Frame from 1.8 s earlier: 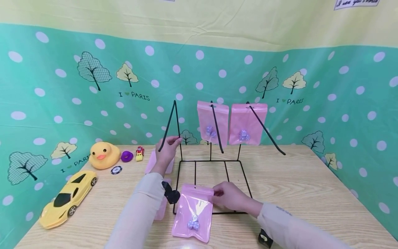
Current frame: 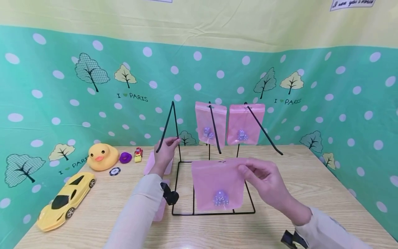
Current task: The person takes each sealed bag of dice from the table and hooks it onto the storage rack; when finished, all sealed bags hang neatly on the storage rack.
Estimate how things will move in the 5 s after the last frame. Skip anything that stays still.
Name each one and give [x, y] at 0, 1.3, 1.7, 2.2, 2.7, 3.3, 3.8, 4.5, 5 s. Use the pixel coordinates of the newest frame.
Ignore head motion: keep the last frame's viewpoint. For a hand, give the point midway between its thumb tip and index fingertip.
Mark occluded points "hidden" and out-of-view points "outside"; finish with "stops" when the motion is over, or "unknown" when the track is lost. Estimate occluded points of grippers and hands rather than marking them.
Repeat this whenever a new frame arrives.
pink sealed bag of dice: [218, 185] [215, 152] [212, 140] [210, 129] [210, 125] stops
right hand: [235, 168] [227, 137] [223, 128] [219, 121] [220, 117] [223, 123] [229, 145] [239, 162] [239, 160]

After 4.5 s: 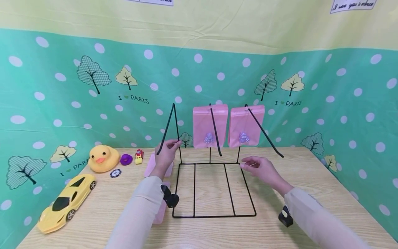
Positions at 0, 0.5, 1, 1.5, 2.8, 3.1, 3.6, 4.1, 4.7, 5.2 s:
pink sealed bag of dice: [161, 210] [161, 210] [161, 210] [161, 210] [161, 210] [161, 210] [161, 210] [161, 210] [161, 210] [154, 198]
left hand: [178, 142] [178, 142] [178, 142] [178, 142] [178, 143] [178, 144] [172, 149] [155, 163] [145, 183] [144, 189]
right hand: [240, 164] [240, 161] [237, 157] stops

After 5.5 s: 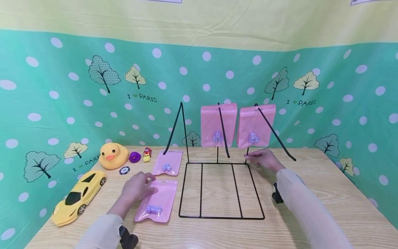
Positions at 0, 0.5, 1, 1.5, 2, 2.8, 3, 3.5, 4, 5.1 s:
pink sealed bag of dice: [157, 201] [156, 200] [156, 201] [156, 201] [160, 202] [160, 193] [160, 192] [162, 193] [159, 184] [169, 161]
left hand: [152, 188] [151, 189] [152, 188] [151, 187] [151, 184] [148, 180] [148, 177] [146, 175] [143, 161] [154, 145]

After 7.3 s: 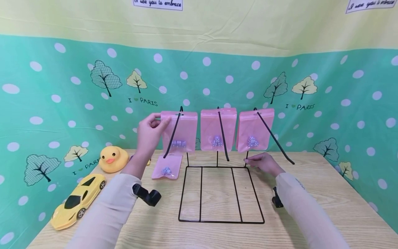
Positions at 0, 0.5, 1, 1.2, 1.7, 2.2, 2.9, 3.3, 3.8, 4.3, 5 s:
left hand: [166, 116] [167, 113] [167, 112] [166, 112] [157, 119] [149, 135] [153, 159] [154, 167] [153, 170] [156, 171] [156, 169]

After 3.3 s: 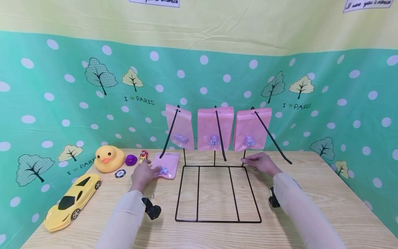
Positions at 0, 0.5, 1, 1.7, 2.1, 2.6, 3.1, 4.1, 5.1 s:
pink sealed bag of dice: [165, 166] [163, 169] [163, 170] [165, 170] [166, 169] [163, 168] [160, 170] [162, 179] [161, 179]

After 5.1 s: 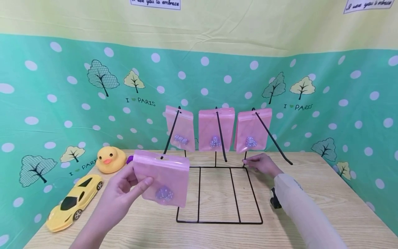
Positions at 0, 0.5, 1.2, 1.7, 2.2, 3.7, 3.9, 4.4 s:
pink sealed bag of dice: [162, 178] [164, 176] [168, 169] [170, 161] [173, 153] [179, 131] stops
left hand: [149, 174] [151, 172] [156, 164] [160, 157] [161, 151] [167, 131] stops

